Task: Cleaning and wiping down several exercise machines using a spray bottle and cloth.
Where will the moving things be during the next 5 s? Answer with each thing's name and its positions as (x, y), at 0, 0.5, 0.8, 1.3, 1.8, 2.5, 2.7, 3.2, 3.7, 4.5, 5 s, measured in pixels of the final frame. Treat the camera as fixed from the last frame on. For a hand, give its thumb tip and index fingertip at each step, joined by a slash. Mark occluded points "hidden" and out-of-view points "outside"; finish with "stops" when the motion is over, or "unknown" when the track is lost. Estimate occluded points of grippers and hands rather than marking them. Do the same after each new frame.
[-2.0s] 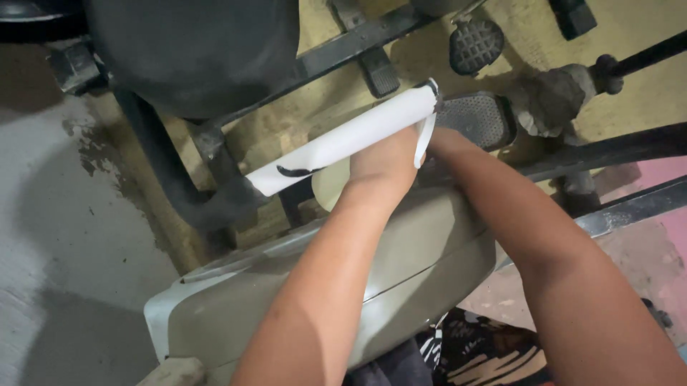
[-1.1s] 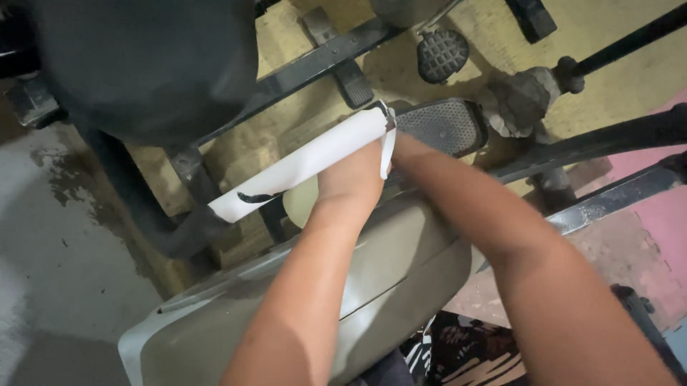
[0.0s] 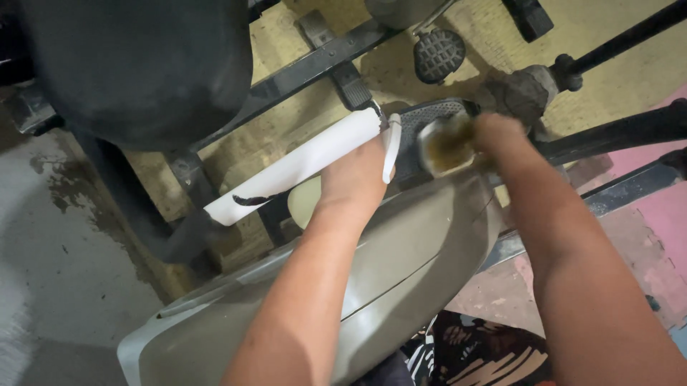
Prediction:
pale spray bottle with white trigger head: (307, 200) (315, 193) (351, 177) (392, 174) (380, 169) (366, 163) (378, 144) (386, 332) outside outside hidden
round yellow and blue cleaning cloth: (449, 145) (463, 162) (478, 180) (492, 171) (498, 194) (502, 232) (474, 265) (348, 368) (377, 326) outside hidden
left hand: (382, 158)/(375, 125) (399, 163)/(388, 140) (441, 181)/(448, 148) (467, 216)/(494, 179) (443, 210)/(475, 176) (432, 194)/(457, 161) (441, 182)/(464, 136) (415, 301)/(418, 254) outside outside unknown
right hand: (465, 148)/(456, 140) (385, 160)/(376, 152) (470, 177)/(476, 163) (501, 184)/(497, 187) (490, 210)/(492, 217) (507, 214)/(484, 218) (495, 243)/(463, 234) (386, 349)/(345, 334) (400, 308)/(376, 300) outside unknown

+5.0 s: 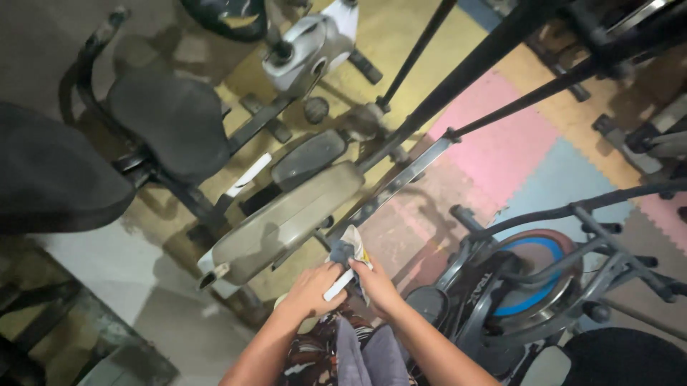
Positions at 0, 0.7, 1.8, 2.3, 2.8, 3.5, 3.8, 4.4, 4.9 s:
pale spray bottle with white trigger head: (336, 286) (378, 245) (427, 119) (449, 107) (416, 125) (411, 111) (415, 115) (396, 120) (381, 124)
round yellow and blue cleaning cloth: (349, 251) (410, 210) (515, 60) (465, 77) (534, 60) (490, 39) (472, 55) (439, 97) (416, 123)
left hand: (344, 293)/(337, 276) (387, 248)/(387, 231) (435, 129)/(443, 104) (459, 117)/(463, 90) (423, 133)/(428, 109) (419, 118)/(424, 96) (422, 120)/(423, 98) (404, 123)/(399, 102) (387, 125)/(380, 108)
right hand: (351, 262)/(346, 253) (417, 224)/(407, 218) (545, 48)/(522, 38) (479, 68)/(455, 87) (551, 51)/(528, 40) (495, 56)/(484, 30) (466, 68)/(461, 49) (422, 103)/(426, 95) (414, 127)/(408, 115)

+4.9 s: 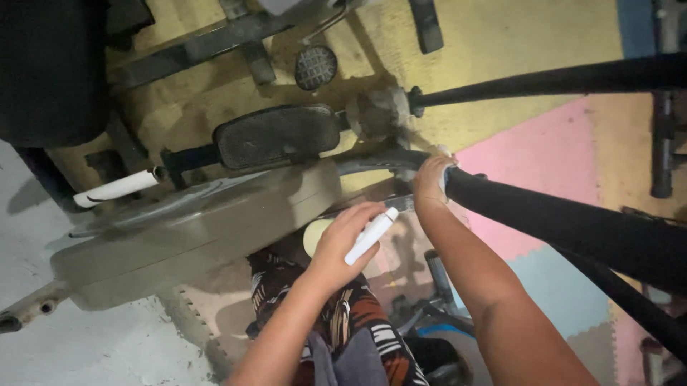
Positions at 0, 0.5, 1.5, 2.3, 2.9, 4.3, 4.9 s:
pale spray bottle with white trigger head: (365, 240) (369, 255) outside outside outside outside outside
round yellow and blue cleaning cloth: (443, 172) (457, 164) outside outside outside outside outside
left hand: (375, 245)/(381, 208) (381, 264)/(387, 223) outside unknown
right hand: (437, 175)/(439, 154) (444, 182)/(452, 166) outside outside outside outside outside

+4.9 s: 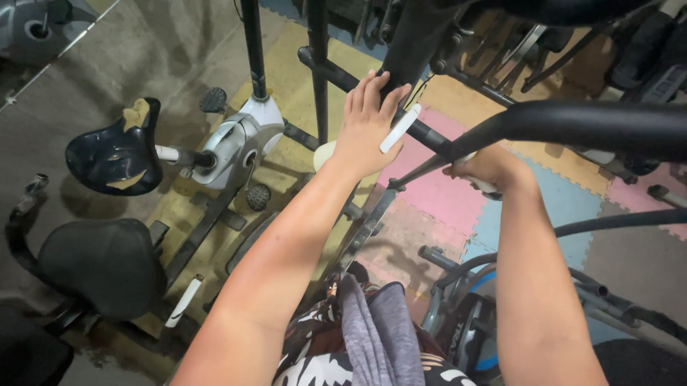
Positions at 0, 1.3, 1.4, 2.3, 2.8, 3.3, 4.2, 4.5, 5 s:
pale spray bottle with white trigger head: (396, 132) (393, 131) (393, 130) (296, 231) (265, 199) (334, 203) (390, 174) (377, 177) (378, 228)
round yellow and blue cleaning cloth: (478, 178) hidden hidden (328, 186) (246, 155) (312, 170) (333, 74) (330, 79) (331, 97)
left hand: (395, 129)/(404, 84) (394, 131)/(402, 84) (392, 133)/(402, 86) (294, 211)/(305, 162) (276, 185)/(251, 149) (305, 173)/(310, 172) (364, 92)/(353, 93) (354, 99)/(352, 99) (353, 127)/(357, 95)
right hand: (446, 175)/(448, 155) (397, 129)/(404, 119) (395, 126)/(405, 117) (325, 201)/(322, 180) (264, 240)/(277, 176) (330, 193)/(326, 168) (382, 186)/(380, 151) (369, 191)/(365, 152) (374, 220)/(381, 195)

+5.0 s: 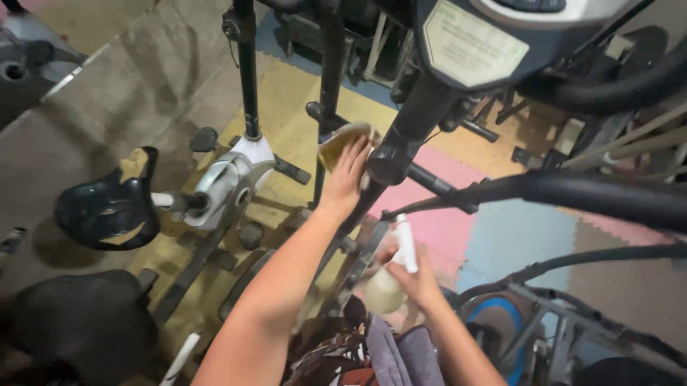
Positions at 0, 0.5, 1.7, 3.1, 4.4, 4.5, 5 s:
pale spray bottle with white trigger head: (393, 273) (404, 276) (419, 264) (359, 360) outside outside outside
round yellow and blue cleaning cloth: (342, 147) (391, 148) (380, 161) (340, 311) outside outside outside
left hand: (363, 175)/(368, 145) (450, 174)/(424, 119) (398, 129)/(398, 146) (336, 299)/(343, 277) outside outside outside
right hand: (389, 265)/(394, 239) (407, 264)/(415, 230) (418, 256)/(418, 240) (357, 342)/(367, 310) outside outside outside

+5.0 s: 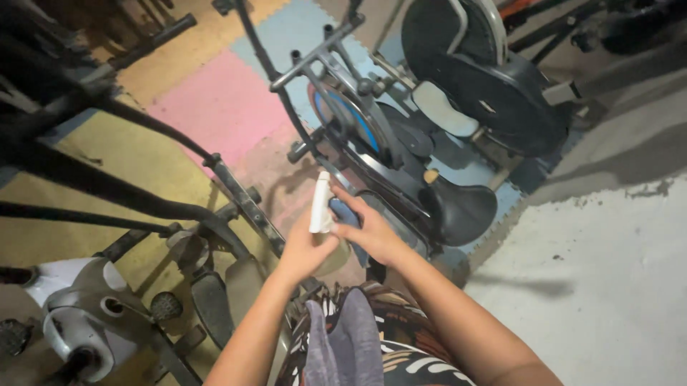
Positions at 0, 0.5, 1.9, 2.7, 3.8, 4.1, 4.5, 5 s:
pale spray bottle with white trigger head: (324, 220) (400, 205) (435, 217) (416, 263) (432, 225) (433, 224) (426, 226) (417, 233)
round yellow and blue cleaning cloth: (345, 213) (473, 217) (484, 190) (442, 254) (434, 171) (465, 179) (463, 203) (440, 183)
left hand: (335, 240)/(329, 207) (405, 223)/(397, 193) (438, 227)/(445, 204) (412, 268)/(416, 250) (435, 233)/(439, 210) (437, 231)/(439, 209) (431, 234)/(431, 211) (422, 241)/(418, 216)
right hand: (333, 233)/(337, 187) (487, 210)/(475, 200) (462, 198)/(471, 180) (464, 255)/(446, 244) (430, 179)/(435, 162) (462, 184)/(466, 183) (454, 223)/(452, 200) (436, 203)/(426, 188)

